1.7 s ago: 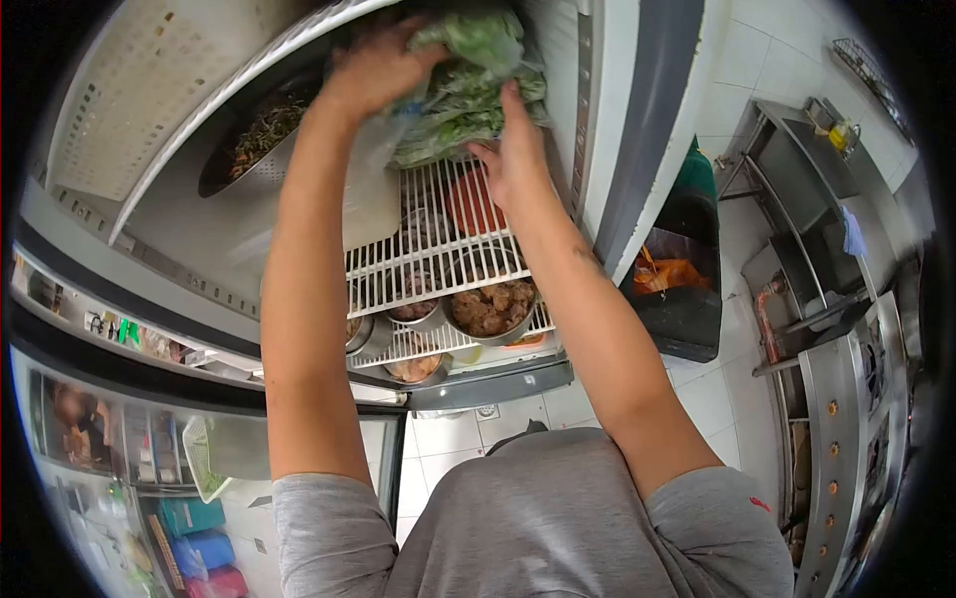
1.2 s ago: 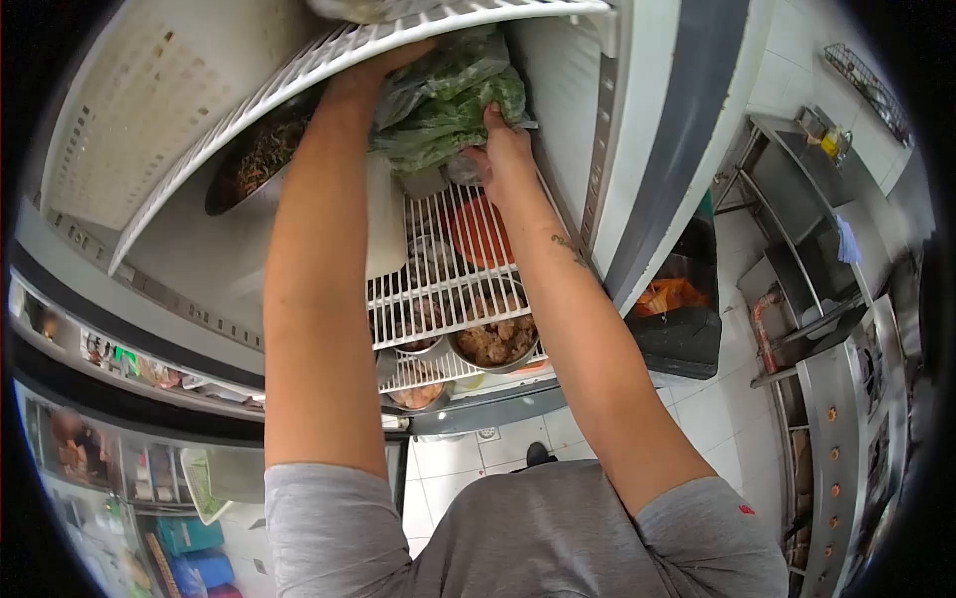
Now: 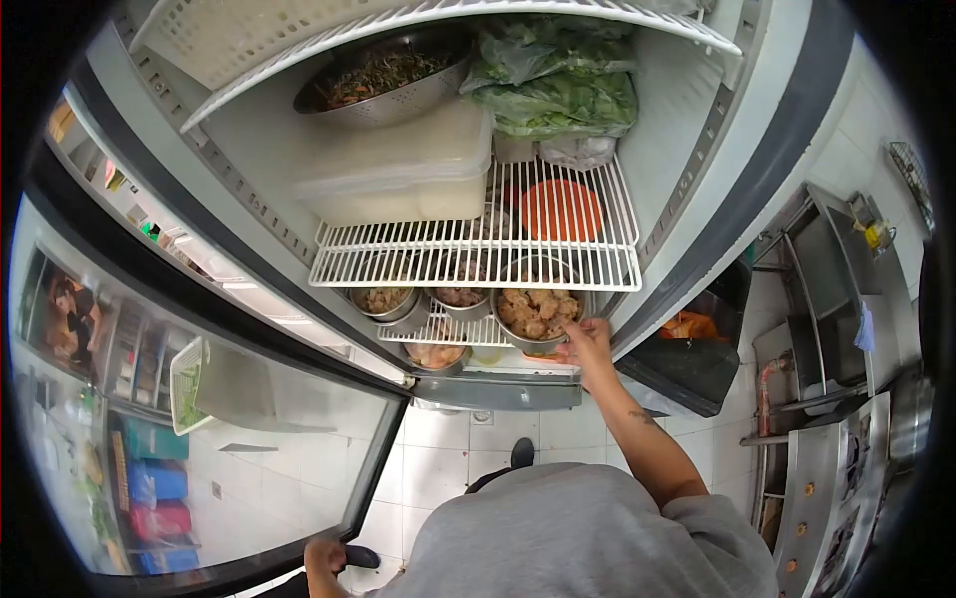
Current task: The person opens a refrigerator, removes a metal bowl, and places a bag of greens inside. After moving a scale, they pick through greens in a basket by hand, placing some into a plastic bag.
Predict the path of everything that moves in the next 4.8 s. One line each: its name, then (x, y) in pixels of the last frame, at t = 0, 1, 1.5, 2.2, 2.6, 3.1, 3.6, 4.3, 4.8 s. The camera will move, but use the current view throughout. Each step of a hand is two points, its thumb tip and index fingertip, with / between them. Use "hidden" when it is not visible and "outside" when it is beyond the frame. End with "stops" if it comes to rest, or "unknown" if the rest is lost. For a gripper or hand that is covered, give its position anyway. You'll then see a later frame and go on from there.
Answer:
metal bowl of meatballs: (538, 311) (542, 217) (553, 172) (553, 172) (553, 172) hidden hidden hidden hidden
glass refrigerator door: (209, 419) (206, 389) (195, 473) (509, 285) (430, 301) stops
left hand: (339, 541)/(341, 547) (240, 572)/(246, 561) outside (412, 565)/(408, 562) (340, 563)/(341, 566) (248, 526)/(252, 529) (246, 542)/(255, 549) (160, 491)/(165, 495) (141, 488)/(145, 492)
right hand: (569, 324)/(578, 325) (621, 255)/(637, 267) (579, 384)/(577, 380) (623, 447)/(618, 426) (486, 488)/(501, 483) (285, 435)/(301, 425) (177, 454)/(182, 455) (167, 399)/(171, 401) (111, 417)/(111, 412)

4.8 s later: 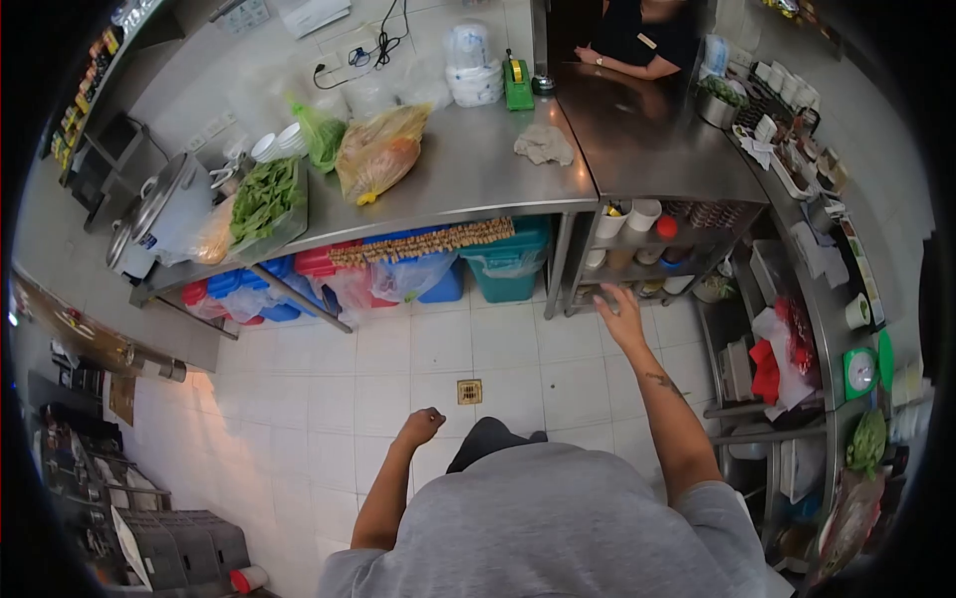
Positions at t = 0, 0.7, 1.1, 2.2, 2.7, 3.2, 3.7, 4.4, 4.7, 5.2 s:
crumpled beige rag: (544, 144) (472, 139) (478, 154) (625, 184) hidden hidden hidden hidden hidden hidden
small clear plastic bag with blue print: hidden hidden (466, 45) (719, 455) (823, 427) (864, 368) (850, 403) (823, 419) (830, 434) (829, 454)
gray wiping cloth: (808, 247) (808, 247) (808, 247) (808, 247) (815, 257) (900, 338) (868, 317) (846, 366) (882, 371) (873, 356)
green kitchen scale: (863, 369) (863, 369) (863, 369) (863, 369) (863, 369) (874, 369) (855, 383) (831, 427) (842, 443) (835, 466)
left hand: (444, 418)/(439, 418) (428, 97)/(429, 96) (456, 28)/(446, 23) (730, 410)/(743, 422) (807, 256)/(818, 251) (895, 327)/(901, 327) (877, 306)/(882, 315) (851, 365)/(854, 376) (886, 360)/(890, 373) (874, 370)/(878, 362)
right hand: (598, 301)/(606, 288) (460, 151)/(460, 140) (464, 164)/(466, 144) (730, 470)/(735, 461) (837, 430)/(840, 439) (883, 372)/(880, 372) (870, 406)/(864, 409) (839, 422)/(831, 427) (851, 441)/(843, 446) (845, 462)/(834, 471)

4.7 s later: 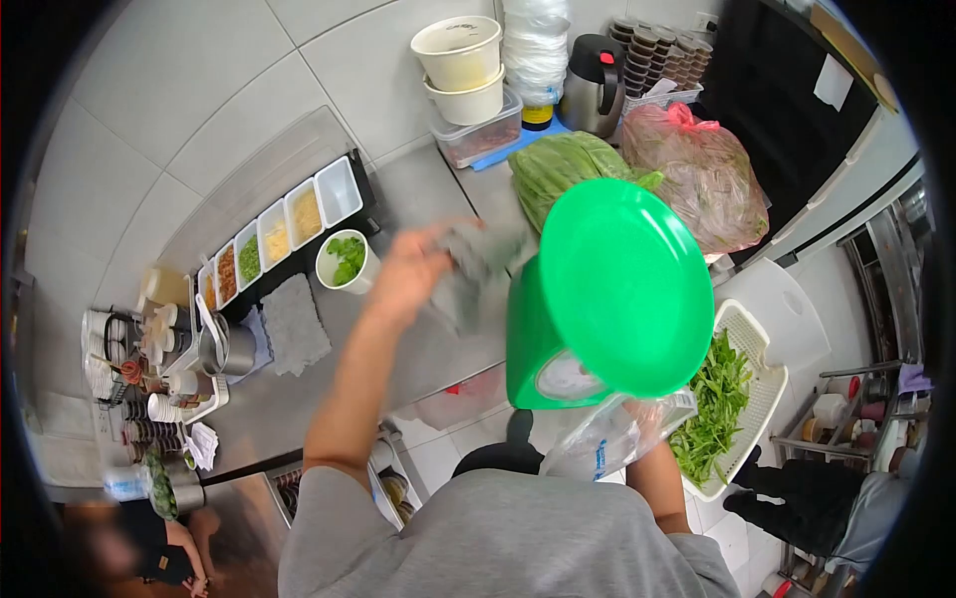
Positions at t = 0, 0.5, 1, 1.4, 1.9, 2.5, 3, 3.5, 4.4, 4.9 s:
small clear plastic bag with blue print: (609, 437) (647, 452) (659, 442) (563, 350) (500, 276) (505, 306) (630, 421) (743, 463) (712, 514) (724, 499)
gray wiping cloth: (475, 269) (409, 173) (541, 349) (414, 273) (419, 356) stops
green kitchen scale: (597, 311) (643, 342) (667, 302) (488, 247) (440, 217) (452, 212) stops
white cup of chopped herbs: (347, 262) (347, 262) (347, 262) (347, 262) (345, 262) (272, 312) stops
bunch of leafy green stems: hidden hidden hidden hidden hidden hidden hidden hidden (723, 379) (737, 407)
left hand: (448, 265)/(476, 230) (435, 167)/(417, 153) (542, 348)/(562, 325) (437, 286)/(434, 255) (344, 295)/(333, 284) (367, 336)/(347, 305) (608, 403)/(611, 381) (730, 454)/(729, 450) (717, 384)/(735, 368) (727, 388)/(729, 388)
right hand: (620, 352)/(608, 321) (661, 377)/(651, 344) (698, 359)/(676, 303) (549, 276)/(538, 224) (483, 227)/(488, 193) (551, 239)/(532, 249) (689, 375)/(677, 363) (751, 479)/(747, 467) (736, 503)/(737, 502) (752, 462)/(755, 458)

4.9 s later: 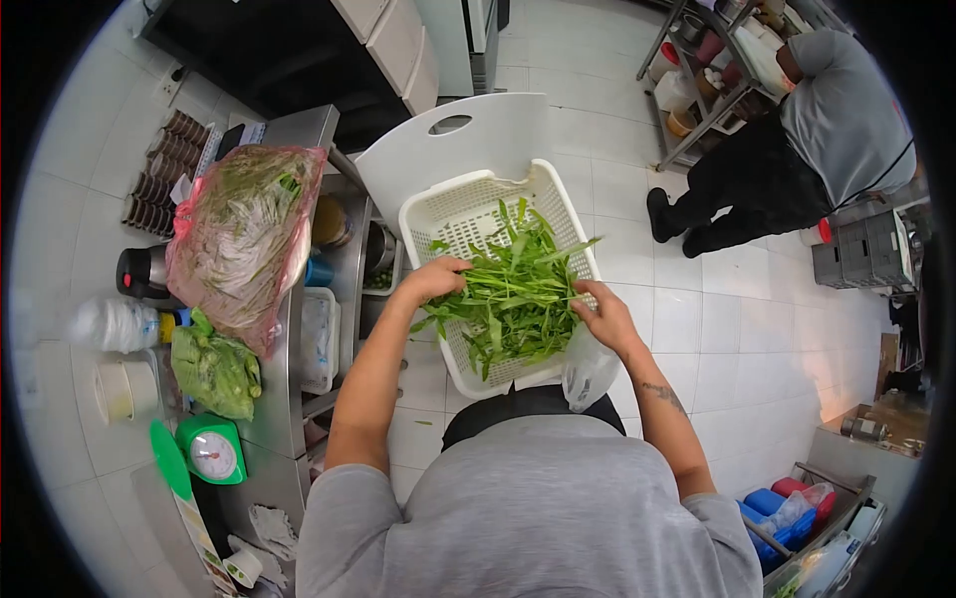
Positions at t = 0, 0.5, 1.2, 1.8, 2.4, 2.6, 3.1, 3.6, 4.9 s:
small clear plastic bag with blue print: (589, 366) (572, 374) (563, 364) (559, 371) (539, 380) (535, 380) (595, 372) (582, 374) (585, 378)
bunch of leafy green stems: (493, 287) (494, 304) (508, 289) (509, 300) (477, 330) (485, 334) (475, 339) (482, 318) (526, 348)
left hand: (461, 288)/(475, 276) (475, 300)/(481, 290) (494, 289)/(500, 279) (506, 300)/(507, 292) (422, 283)/(428, 286) (471, 296)/(471, 295) (482, 338)/(469, 327) (465, 323)/(462, 310) (545, 362)/(562, 337)
right hand: (576, 303)/(580, 290) (556, 321)/(559, 315) (574, 292)/(562, 296) (559, 308)/(558, 312) (534, 333)/(539, 332) (518, 349)/(524, 346) (562, 335)/(568, 319) (549, 318)/(552, 319) (557, 325)/(555, 292)

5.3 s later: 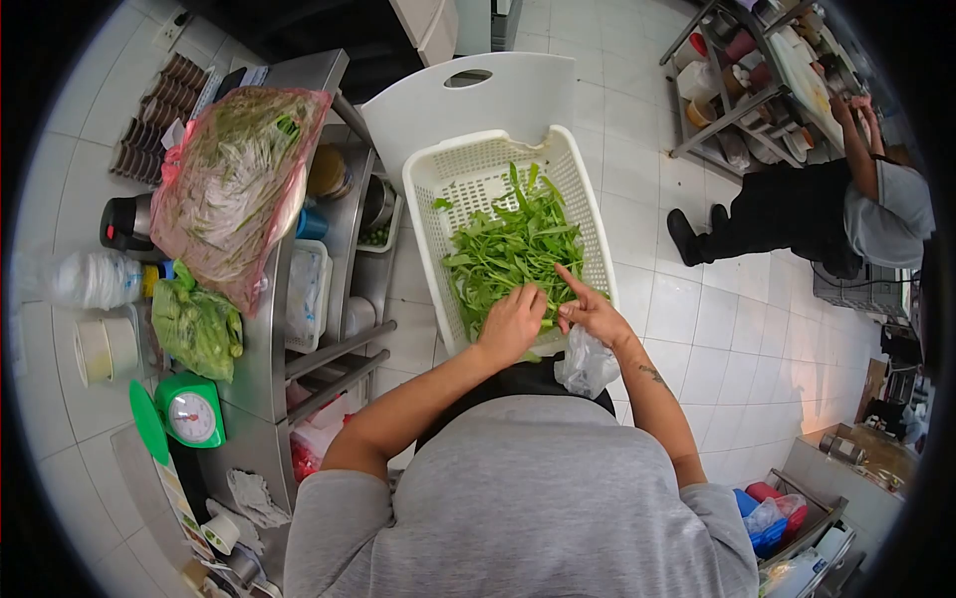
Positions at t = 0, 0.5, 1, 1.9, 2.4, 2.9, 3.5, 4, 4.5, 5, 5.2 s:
small clear plastic bag with blue print: (586, 362) (580, 353) (616, 317) (582, 344) (579, 373) (577, 365) (539, 357) (573, 358) (577, 358) (554, 354) (553, 349)
bunch of leafy green stems: (520, 317) (493, 307) (470, 301) (483, 316) (522, 320) (454, 300) (477, 314) (454, 284) (475, 289) (478, 300) (476, 303)
left hand: (535, 318)/(542, 301) (489, 289)/(490, 290) (488, 298)/(481, 291) (493, 319)/(492, 309) (526, 318)/(533, 297) (459, 277)/(462, 263) (483, 307)/(480, 296) (475, 274)/(482, 256) (483, 277)/(487, 271) (483, 293)/(484, 288) (480, 289)/(480, 276)
right hand: (559, 309)/(559, 269) (550, 302)/(541, 256) (559, 308)/(565, 301) (579, 275)/(579, 265) (550, 315)/(554, 311) (554, 308)/(553, 305) (505, 309)/(499, 287) (562, 309)/(558, 290) (570, 290)/(563, 295) (562, 286)/(558, 297) (566, 276)/(565, 296)

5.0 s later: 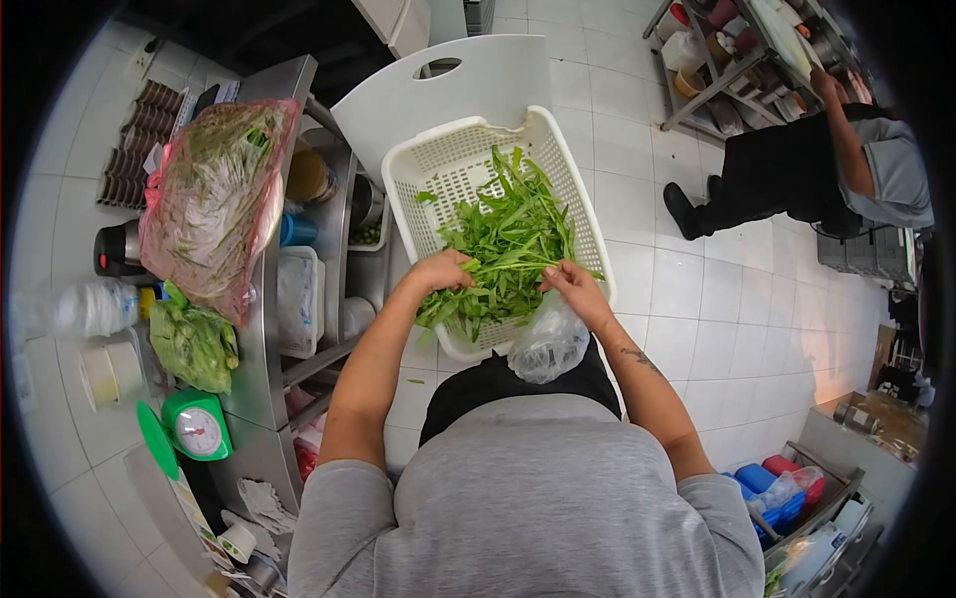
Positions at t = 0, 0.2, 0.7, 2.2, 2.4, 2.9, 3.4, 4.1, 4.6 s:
small clear plastic bag with blue print: (548, 341) (546, 336) (541, 336) (571, 333) (566, 333) (547, 344) (564, 308) (595, 312) (550, 327)
bunch of leafy green stems: (466, 292) (464, 295) (492, 291) (473, 292) (474, 286) (487, 302) (455, 316) (450, 292) (487, 280)
left hand: (472, 284)/(473, 278) (468, 280)/(467, 267) (517, 272)/(521, 253) (490, 294)/(494, 277) (496, 285)/(496, 271) (510, 302)/(495, 287) (474, 309)/(461, 296) (460, 278)/(453, 262) (504, 286)/(507, 265)
right hand: (551, 270)/(548, 282) (554, 260)/(554, 280) (529, 259)/(524, 275) (547, 262)/(552, 265) (550, 261)/(553, 265) (510, 292)/(516, 292) (530, 249)/(531, 241) (587, 239)/(581, 213) (535, 259)/(526, 226)

